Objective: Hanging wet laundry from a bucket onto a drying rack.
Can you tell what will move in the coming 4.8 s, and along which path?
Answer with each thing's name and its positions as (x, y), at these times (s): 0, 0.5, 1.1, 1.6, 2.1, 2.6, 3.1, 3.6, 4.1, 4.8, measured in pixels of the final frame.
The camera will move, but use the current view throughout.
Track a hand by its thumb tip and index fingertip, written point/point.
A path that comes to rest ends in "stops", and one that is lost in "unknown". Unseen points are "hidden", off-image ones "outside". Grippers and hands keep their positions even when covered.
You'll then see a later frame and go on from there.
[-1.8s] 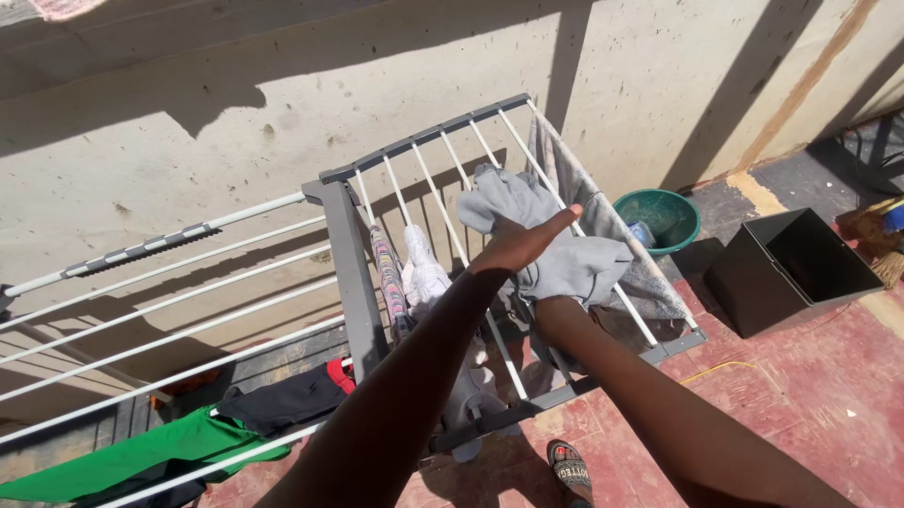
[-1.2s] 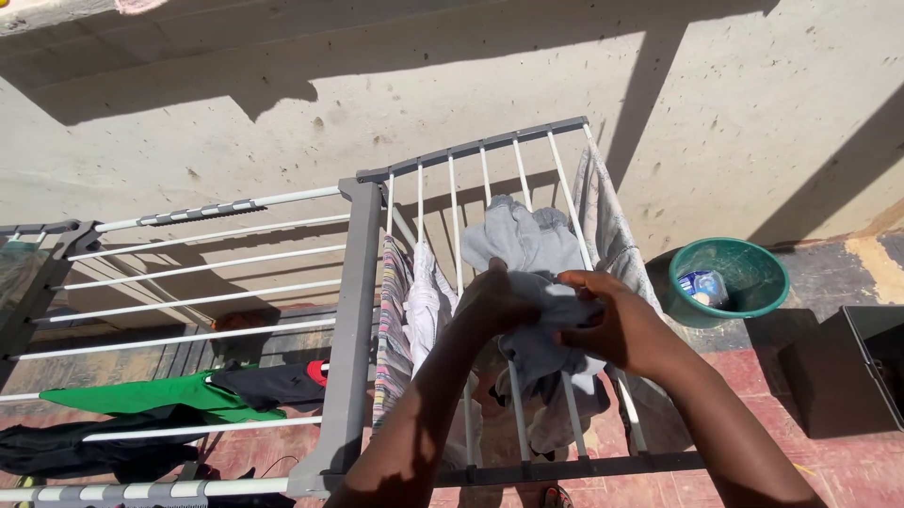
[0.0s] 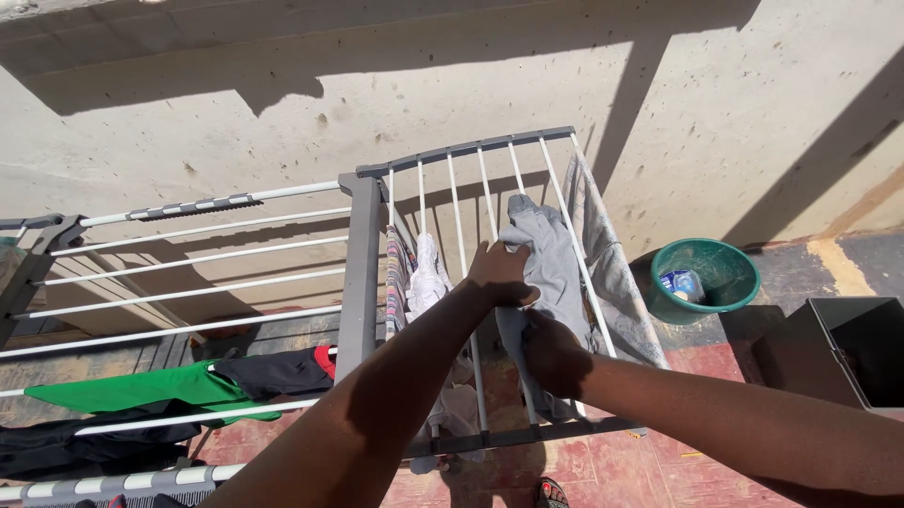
light grey garment: (548, 282) (568, 292) (549, 268) (567, 267) (538, 232) (522, 204) (533, 209) (524, 219) (514, 215) (533, 231)
left hand: (531, 295)/(522, 255) (540, 321)/(533, 285) (534, 275)/(545, 232) (554, 214)/(524, 181) (510, 211)/(508, 205) (546, 172)/(507, 161) (546, 192)/(504, 214) (536, 180)/(520, 205) (512, 185)/(494, 197) (547, 223)/(486, 216)
right hand: (524, 365)/(534, 353) (544, 334)/(526, 343) (526, 371)/(513, 373) (549, 290)/(577, 307) (533, 295)/(559, 278) (539, 241)/(547, 231) (526, 263)/(529, 243) (539, 281)/(549, 245) (543, 284)/(538, 240) (508, 315)/(519, 306)

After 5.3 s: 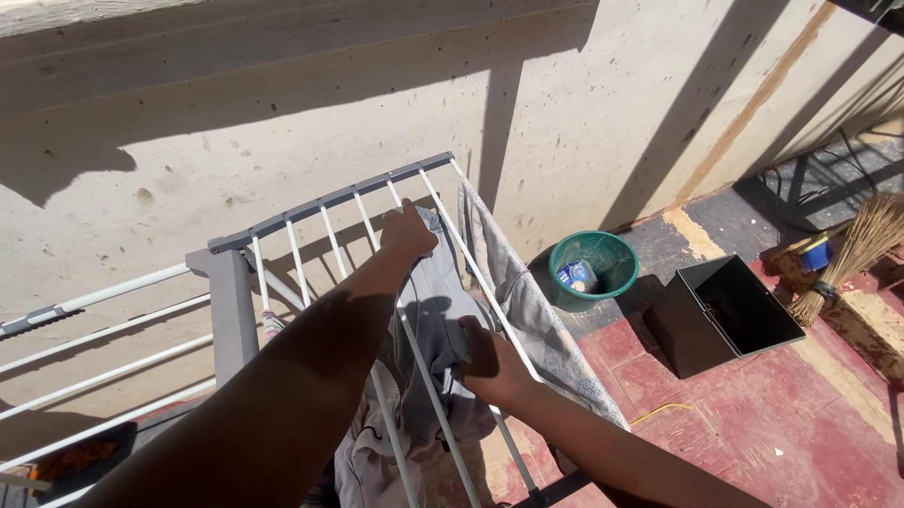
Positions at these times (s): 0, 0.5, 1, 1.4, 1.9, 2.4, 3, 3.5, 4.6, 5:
light grey garment: (441, 303) (451, 290) (449, 308) (448, 319) (50, 488) stops
left hand: (423, 237)/(399, 197) (463, 296)/(463, 309) (484, 360)/(496, 364) outside/(302, 505) outside outside outside outside outside outside
right hand: (456, 372)/(459, 337) (457, 354)/(448, 313) (458, 330)/(458, 285) (457, 324)/(478, 288) outside (245, 478)/(236, 445) (206, 488)/(207, 466) (223, 503)/(232, 478) outside outside

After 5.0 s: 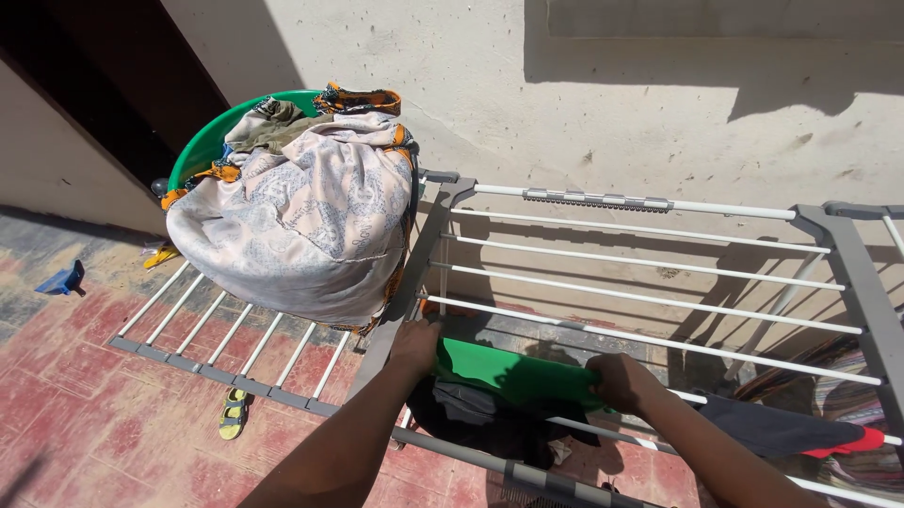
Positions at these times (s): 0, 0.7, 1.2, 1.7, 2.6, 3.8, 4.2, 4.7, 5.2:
olive green garment: (275, 127) (275, 127) (265, 126) (255, 91) (610, 395) outside outside outside outside
left hand: (432, 346)/(434, 335) (483, 276)/(469, 252) (313, 195)/(300, 180) (287, 224)/(277, 203) (583, 336)/(577, 308) outside (634, 507)/(602, 468) (672, 491)/outside (603, 486)/(632, 483)
right hand: (592, 387)/(591, 379) (503, 260)/(501, 252) (284, 139)/(309, 127) (267, 55)/(264, 68) (698, 387)/(715, 354) outside outside outside/(778, 494) outside

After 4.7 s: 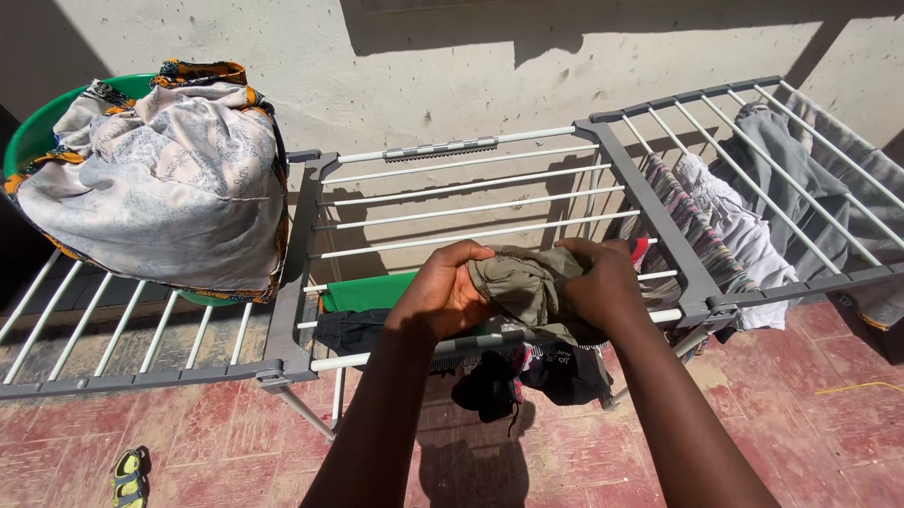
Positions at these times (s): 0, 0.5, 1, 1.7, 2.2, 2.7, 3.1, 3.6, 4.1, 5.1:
olive green garment: (534, 289) (510, 294) (528, 405) (529, 405) (523, 424) (483, 415) (455, 409) (462, 402) stops
left hand: (487, 247)/(511, 256) (460, 283)/(482, 282) (476, 439)/(510, 391) (503, 424)/(502, 425) (483, 374)/(500, 375) (466, 405)/(470, 399) (437, 361)/(457, 370) (456, 354)/(460, 358) (456, 364)/(462, 358) (453, 358)/(453, 351)
right hand: (556, 284)/(557, 248) (580, 250)/(560, 248) (562, 384)/(559, 390) (533, 388)/(531, 377) (506, 360)/(500, 361) (480, 410)/(477, 402) (449, 377)/(464, 374) (460, 361)/(469, 360) (461, 356)/(467, 350) (454, 358)/(465, 359)

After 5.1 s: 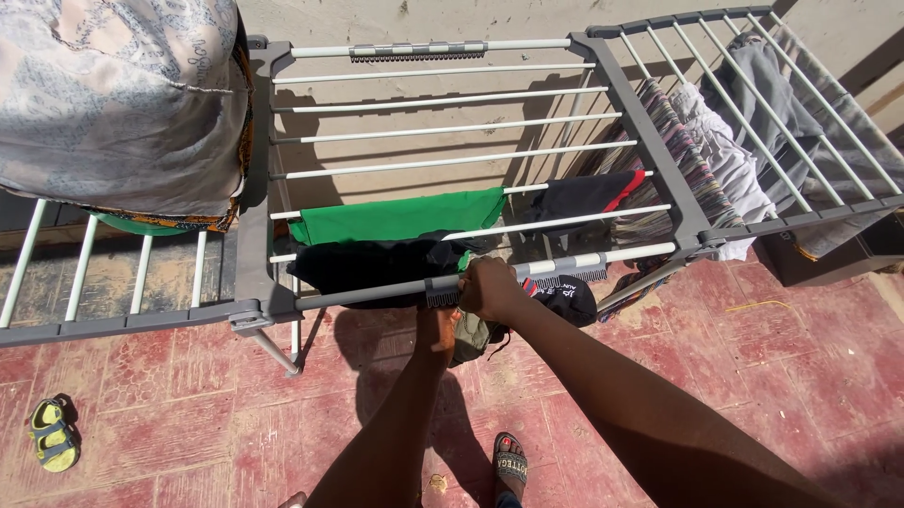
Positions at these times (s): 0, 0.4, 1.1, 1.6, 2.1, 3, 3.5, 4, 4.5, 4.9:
olive green garment: (470, 336) (469, 329) (446, 341) stops
orange patterned garment with pale inside: (120, 110) (120, 110) (120, 110) (87, 58) (83, 30) outside (279, 85) (443, 197) (626, 214) (678, 229)
left hand: (453, 288)/(451, 281) (456, 299)/(456, 297) (245, 59)/(257, 51) outside outside outside (140, 136)/(137, 88) (328, 116)/(344, 76) (419, 61)/(400, 26) (505, 126)/(491, 127)
right hand: (461, 290)/(472, 290) (465, 279)/(475, 277) (380, 165)/(389, 164) outside outside outside (261, 71)/(271, 49) (516, 144)/(514, 123) outside outside

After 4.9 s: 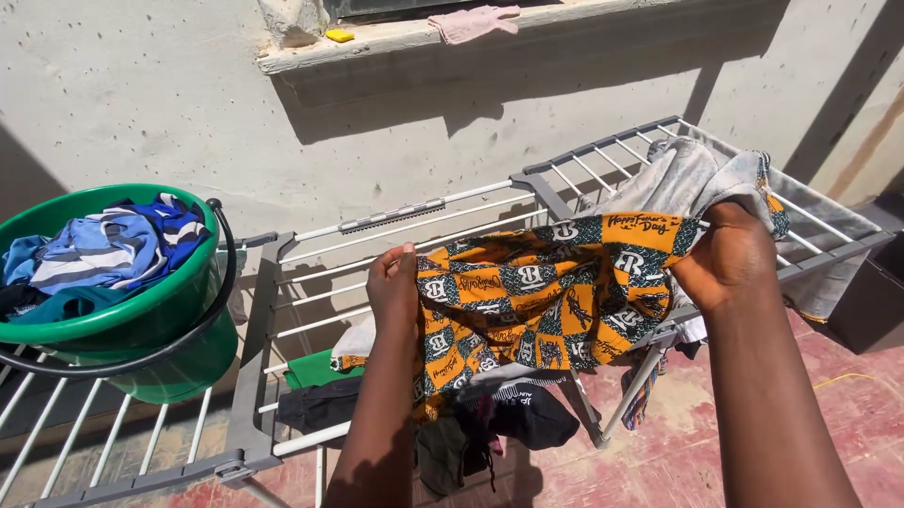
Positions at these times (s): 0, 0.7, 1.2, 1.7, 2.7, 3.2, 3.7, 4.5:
orange patterned garment with pale inside: (551, 289) (625, 295) (615, 321) (685, 363) (467, 236) (415, 191) (418, 235) (439, 292)
left hand: (409, 247)/(406, 250) (497, 268)/(508, 298) (576, 285)/(581, 295) (781, 334)/(723, 300) (313, 110)/(325, 99) (319, 118)/(318, 153) (327, 169)/(336, 181) (359, 266)/(351, 263)
right hand: (705, 192)/(685, 168) (724, 216)/(690, 194) (691, 282)/(660, 275) (679, 308)/(651, 237) (558, 225)/(532, 224) (531, 52)/(530, 44) (480, 135)/(471, 147) (413, 239)/(436, 253)

